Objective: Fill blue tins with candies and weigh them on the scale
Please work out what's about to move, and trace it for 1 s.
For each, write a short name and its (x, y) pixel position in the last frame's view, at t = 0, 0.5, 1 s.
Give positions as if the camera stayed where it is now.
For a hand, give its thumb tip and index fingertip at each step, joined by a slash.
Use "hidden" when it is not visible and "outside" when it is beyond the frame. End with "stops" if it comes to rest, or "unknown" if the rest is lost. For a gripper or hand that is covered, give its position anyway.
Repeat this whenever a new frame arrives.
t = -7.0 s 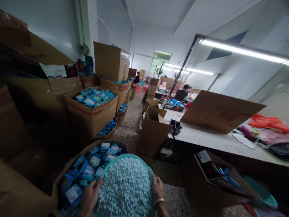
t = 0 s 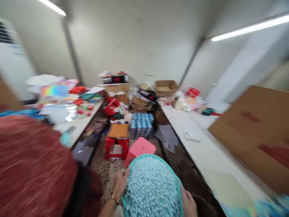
teal plastic basin: (152, 190) (165, 148) (185, 142)
left hand: (130, 168)/(128, 177) (157, 131)/(154, 136) (179, 127)/(174, 131)

